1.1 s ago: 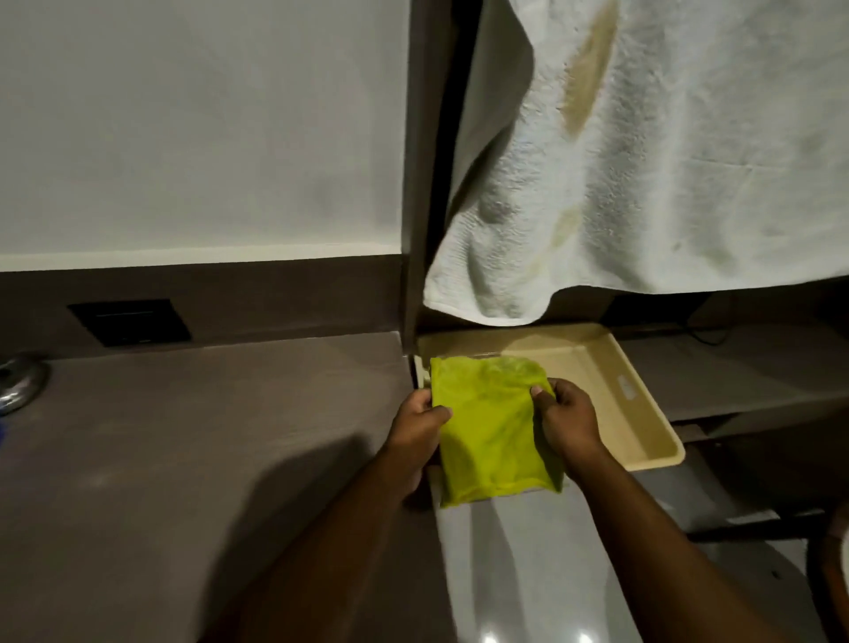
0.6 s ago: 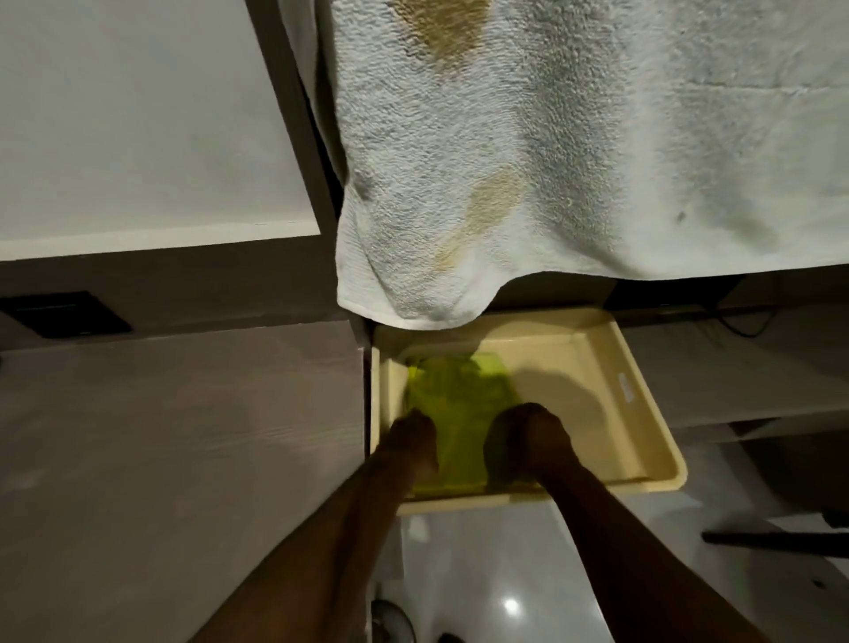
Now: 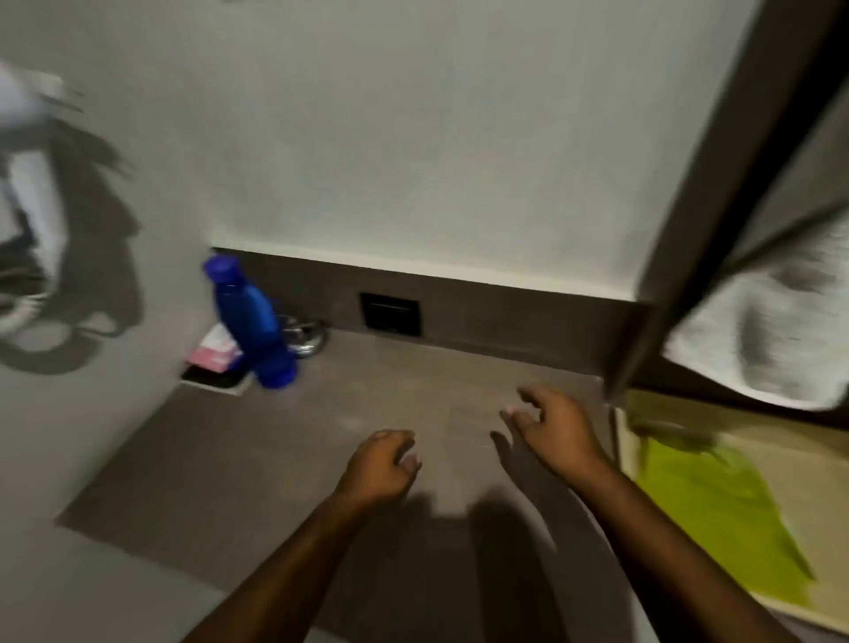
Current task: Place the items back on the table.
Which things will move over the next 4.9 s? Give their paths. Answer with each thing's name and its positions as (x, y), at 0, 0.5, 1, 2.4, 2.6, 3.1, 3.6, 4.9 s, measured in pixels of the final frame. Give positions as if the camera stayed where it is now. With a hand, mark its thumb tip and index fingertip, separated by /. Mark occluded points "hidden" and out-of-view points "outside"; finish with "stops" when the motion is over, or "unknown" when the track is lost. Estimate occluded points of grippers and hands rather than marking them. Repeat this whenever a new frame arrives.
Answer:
blue plastic water bottle: (252, 325) (212, 319) (299, 336) (544, 382) stops
round steel ashtray: (304, 335) (304, 335) (304, 335) (304, 335) (304, 335) (294, 349) (291, 387) (292, 385)
pink wet wipes pack: (216, 347) (216, 347) (216, 347) (216, 347) (216, 347) (216, 347) (216, 347) (361, 371)
white marker with blue cap: hidden (252, 349) (252, 349) (252, 349) (252, 349) (252, 349) (252, 349) (444, 467)
left hand: (418, 459)/(413, 434) (240, 370)/(231, 345) (315, 386)/(311, 334) (327, 345)/(321, 342) (270, 333)/(269, 336) (280, 350)/(282, 352) (274, 384)/(275, 378) (334, 389)/(351, 358)
right hand: (507, 411)/(515, 390) (168, 268)/(228, 237) (268, 281)/(297, 272) (360, 291)/(367, 306) (314, 326)/(319, 341) (307, 340)/(311, 352) (305, 379)/(315, 395) (399, 476)/(405, 491)

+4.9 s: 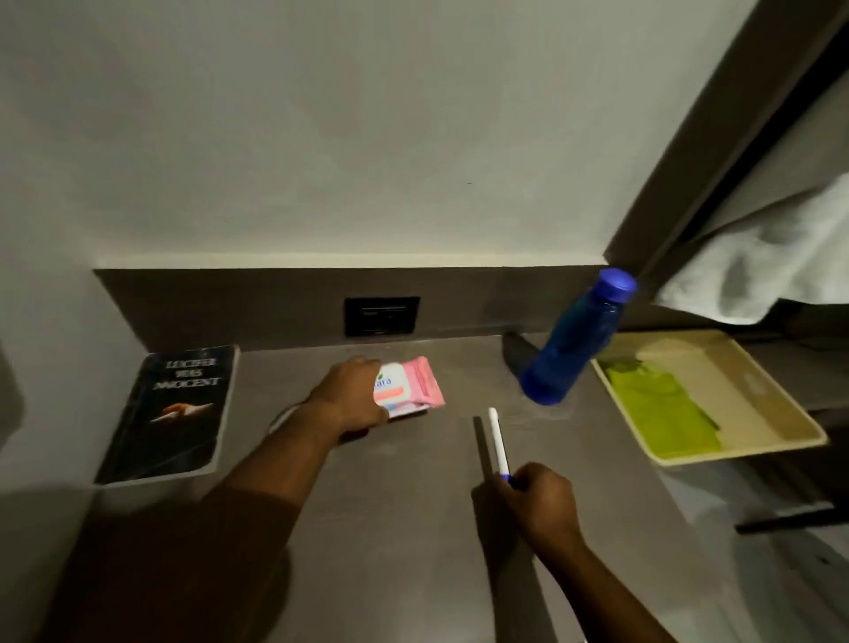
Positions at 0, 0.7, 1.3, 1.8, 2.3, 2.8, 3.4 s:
pink wet wipes pack: (395, 387) (453, 417) stops
white marker with blue cap: (500, 453) (551, 479) (562, 480) stops
black paperback book: (172, 412) (172, 412) (174, 411) (178, 407) (230, 426) (388, 544) (387, 561)
left hand: (386, 417)/(381, 376) (439, 427)/(420, 378) (159, 466)/(155, 439) (120, 474)/(112, 452) (175, 496)/(176, 489) (344, 612)/(349, 606) (341, 632)/outside
right hand: (494, 479)/(504, 492) (568, 486)/(583, 509) (209, 440)/(228, 447) (177, 433)/(187, 437) (264, 451)/(260, 462) (430, 585)/(432, 594) (425, 596)/(443, 604)

